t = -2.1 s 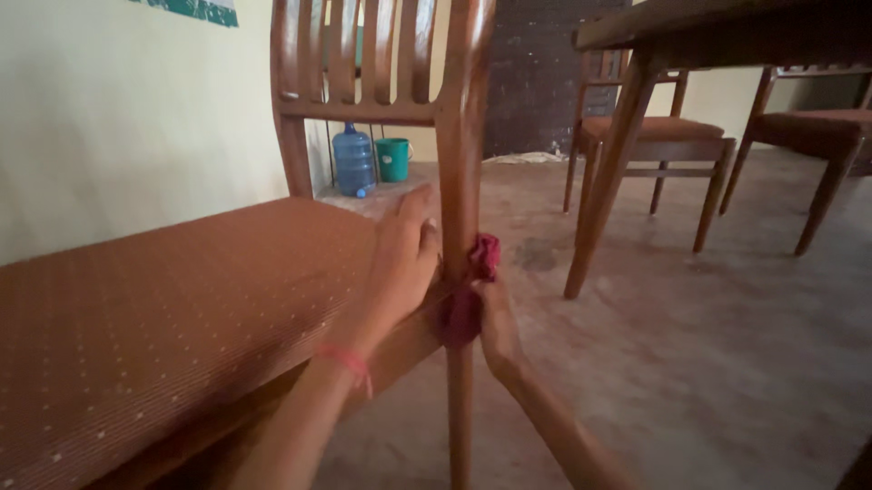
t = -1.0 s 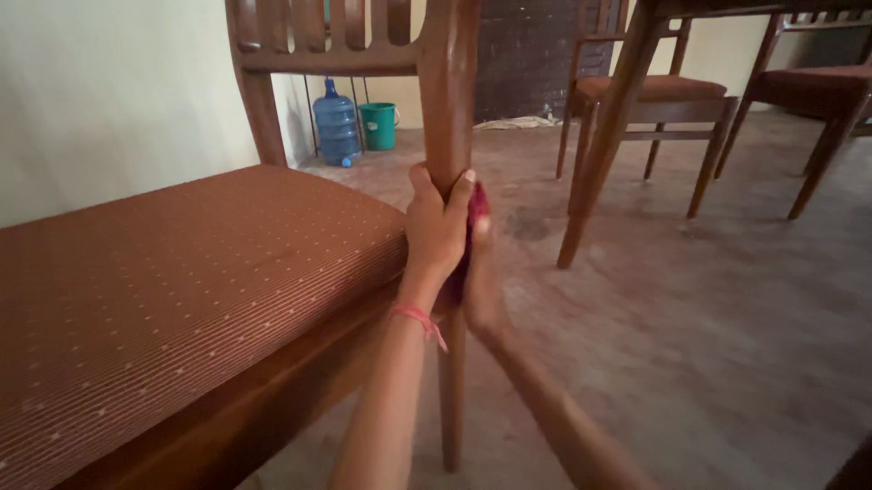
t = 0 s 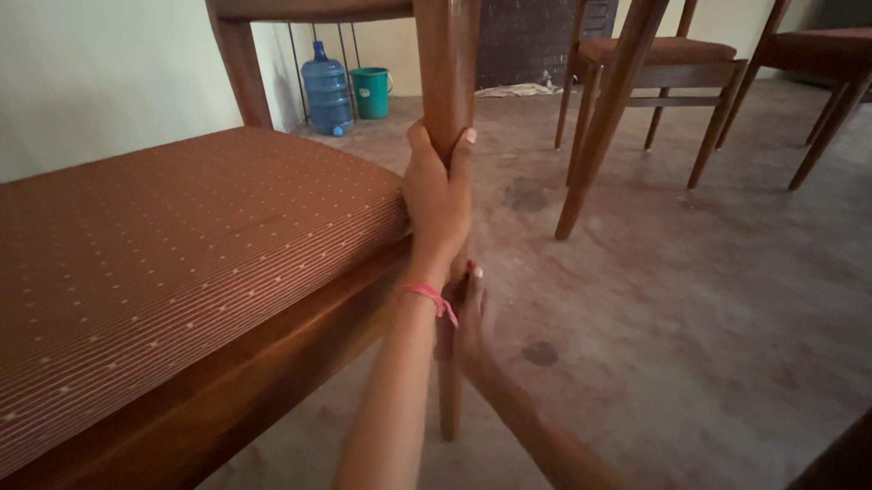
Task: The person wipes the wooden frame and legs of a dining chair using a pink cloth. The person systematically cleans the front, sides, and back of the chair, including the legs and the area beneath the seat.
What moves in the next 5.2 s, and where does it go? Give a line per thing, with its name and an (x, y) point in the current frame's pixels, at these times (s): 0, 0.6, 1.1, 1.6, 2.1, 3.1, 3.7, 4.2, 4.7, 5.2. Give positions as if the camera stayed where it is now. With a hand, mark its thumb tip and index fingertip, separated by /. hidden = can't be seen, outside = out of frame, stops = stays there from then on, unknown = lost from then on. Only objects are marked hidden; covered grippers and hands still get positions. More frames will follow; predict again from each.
pink cloth: (463, 283) (441, 297) (422, 308) (454, 356) (459, 375) (453, 404) (459, 429) (445, 429) (451, 409) (469, 355)
left hand: (468, 132)/(434, 117) (468, 136)/(421, 111) (468, 227)/(461, 157) (465, 316)/(475, 279) (460, 341)/(471, 305) (453, 374)/(467, 339) (452, 372)/(467, 338) (450, 376)/(465, 339) (456, 383)/(469, 342) (458, 387)/(473, 347)
right hand: (480, 273)/(461, 261) (468, 264)/(450, 253) (460, 280)/(441, 273) (462, 281)/(443, 279) (457, 315)/(441, 318) (469, 355)/(452, 349) (472, 398)/(459, 390) (448, 415)/(443, 401) (470, 381)/(450, 370) (455, 369)/(464, 341)

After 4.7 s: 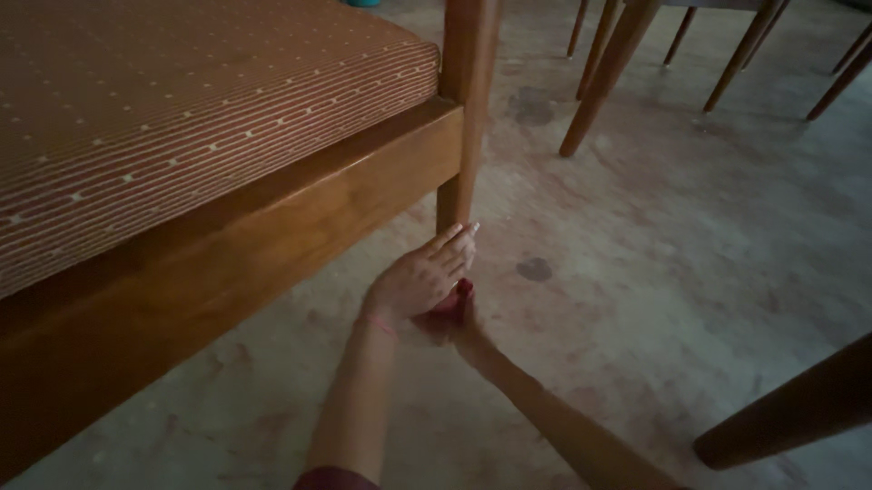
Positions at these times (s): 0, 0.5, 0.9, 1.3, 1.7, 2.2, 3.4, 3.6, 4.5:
pink cloth: (447, 312) (472, 259) (469, 293) (471, 279) (474, 259) (478, 234) (466, 270) (460, 265) (428, 240)
left hand: (459, 282)/(476, 242) (462, 287)/(480, 246) (455, 300)/(475, 271) (442, 300)/(462, 300) (452, 317)/(470, 299) (451, 260)/(474, 228) (436, 299)/(461, 281) (439, 322)/(452, 308) (500, 230)/(506, 207)
right hand: (469, 287)/(448, 275) (456, 272)/(467, 245) (469, 287)/(445, 285) (451, 311)/(443, 306) (443, 304)/(444, 291) (455, 256)/(469, 225) (448, 292)/(466, 263) (452, 306)/(442, 311) (472, 228)/(476, 211)

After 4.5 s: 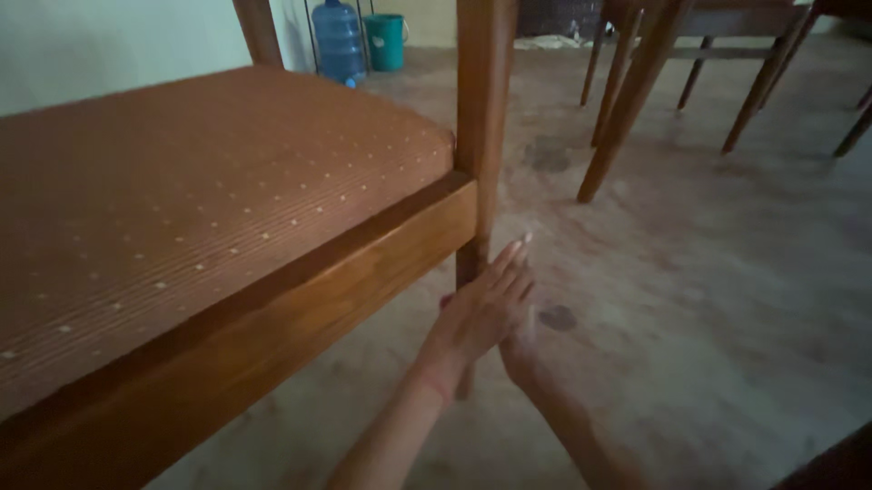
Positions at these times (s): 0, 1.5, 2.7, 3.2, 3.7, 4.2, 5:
pink cloth: (448, 301) (527, 35) outside outside outside outside outside
left hand: (517, 295)/(522, 272) outside outside outside outside/(541, 7) outside/(530, 11) outside/(532, 27)
right hand: (490, 289)/(494, 271) (541, 8)/outside outside outside unknown

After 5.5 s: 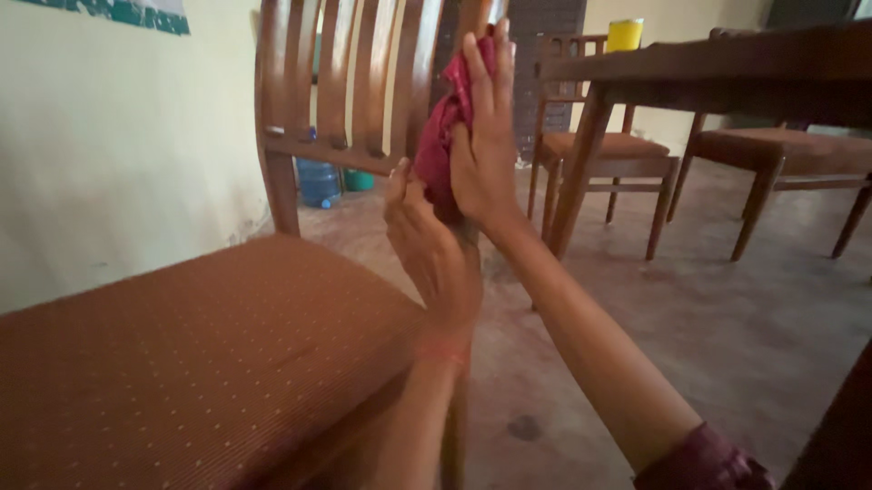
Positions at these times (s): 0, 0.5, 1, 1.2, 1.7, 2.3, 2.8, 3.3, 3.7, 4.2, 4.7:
pink cloth: (444, 129) (453, 10) outside outside (462, 37) (464, 182) (472, 155) (461, 279) (484, 290) (445, 353) (397, 430)
left hand: (465, 202)/(420, 173) (442, 81)/(414, 42) (499, 83)/(458, 83) (490, 83)/(448, 74) (451, 70)/(435, 24) (458, 103)/(423, 98) (452, 106)/(429, 103) (481, 185)/(421, 125) (481, 233)/(420, 176) (470, 274)/(428, 211) (384, 349)/(374, 329)
right hand: (467, 127)/(471, 44) outside outside outside (492, 17)/outside (472, 190)/(468, 154) (496, 152)/(485, 98) (487, 253)/(470, 226) (470, 299)/(467, 266) (442, 382)/(448, 344) (397, 431)/(395, 401)

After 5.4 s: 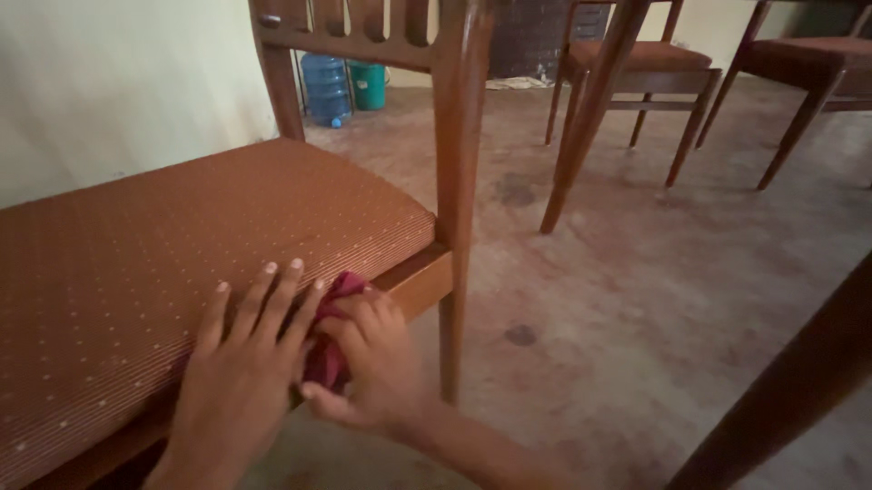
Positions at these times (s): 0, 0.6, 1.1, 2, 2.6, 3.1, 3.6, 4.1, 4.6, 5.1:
pink cloth: (331, 333) (380, 298) (408, 275) (360, 327) (341, 347) (242, 440) (308, 370) (288, 398) (262, 427) (404, 297)
left hand: (311, 349)/(318, 277) (254, 464)/(249, 363) (277, 439)/(278, 356) (329, 351)/(326, 308) (228, 389)/(225, 336) (222, 383)/(224, 340) (215, 386)/(223, 347) (190, 374)/(218, 348) (161, 378)/(193, 354) (123, 432)/(173, 427)
right hand: (311, 378)/(329, 321) (376, 327)/(375, 294) (408, 295)/(407, 272) (367, 352)/(355, 330) (350, 371)/(342, 342) outside/(232, 452) (326, 408)/(301, 375) (295, 457)/(277, 409) outside/(236, 456) (414, 309)/(412, 259)

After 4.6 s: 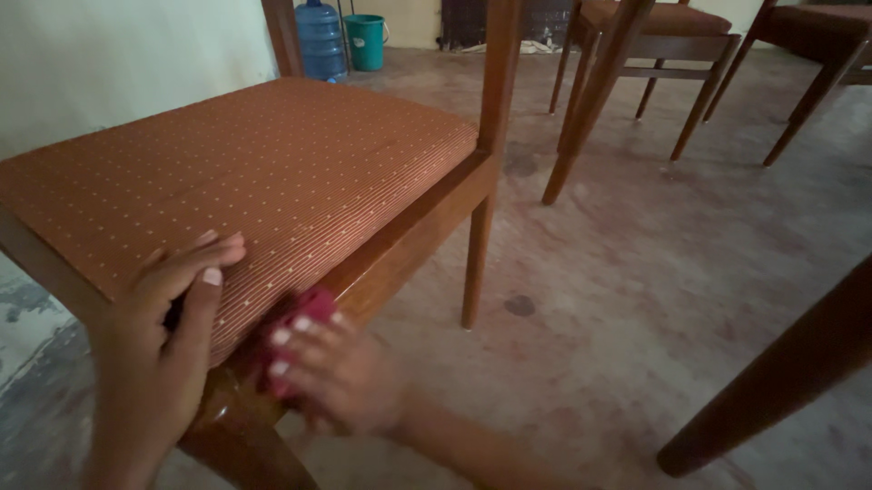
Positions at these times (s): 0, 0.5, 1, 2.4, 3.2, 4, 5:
pink cloth: (297, 340) (429, 227) (288, 359) (487, 228) (510, 272) (473, 338) (484, 379)
wooden dining chair with dotted seat: (262, 177) (262, 177) (259, 184) (328, 165) (350, 186) stops
left hand: (211, 274)/(237, 257) (180, 317)/(224, 320) (198, 380)/(171, 328) (482, 260)/(497, 249) (483, 279)/(488, 241) (438, 352)/(442, 316) (473, 398)/(433, 350)
right hand: (289, 405)/(275, 362) (437, 241)/(439, 187) (284, 423)/(263, 370) (472, 269)/(484, 234) (512, 290)/(517, 250) (447, 356)/(481, 322) (455, 384)/(495, 336)

